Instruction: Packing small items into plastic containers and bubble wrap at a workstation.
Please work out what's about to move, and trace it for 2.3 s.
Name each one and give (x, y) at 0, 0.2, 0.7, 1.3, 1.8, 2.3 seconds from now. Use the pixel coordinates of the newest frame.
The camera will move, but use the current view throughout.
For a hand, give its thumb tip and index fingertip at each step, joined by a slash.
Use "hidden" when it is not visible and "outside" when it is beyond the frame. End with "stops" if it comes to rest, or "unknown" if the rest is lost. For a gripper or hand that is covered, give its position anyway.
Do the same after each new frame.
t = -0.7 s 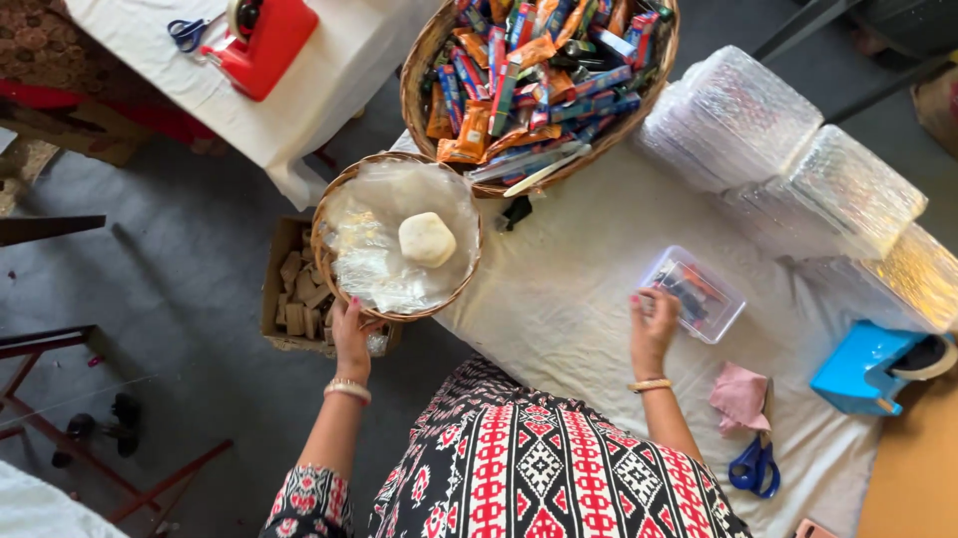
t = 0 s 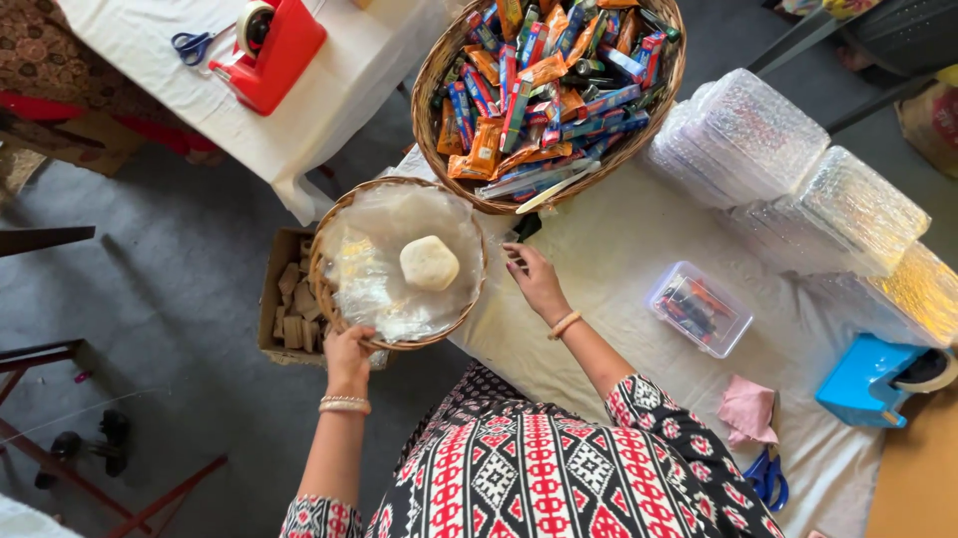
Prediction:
small wicker basket with plastic bags and a white stone: (398, 263) (384, 274) (295, 310) (321, 291) (354, 256) (387, 250)
clear bubble wrap sheet: hidden (474, 229) (429, 225) (491, 213) (576, 251) (592, 250)
left hand: (366, 329)/(358, 316) (351, 340)/(345, 327) (298, 388)/(289, 376) (314, 368)/(306, 352) (339, 332)/(328, 313) (363, 319)/(353, 303)
right hand: (506, 264)/(505, 245) (487, 255)/(487, 231) (492, 249)/(501, 237) (573, 246)/(571, 254) (639, 304)/(641, 304) (564, 326)/(574, 311)

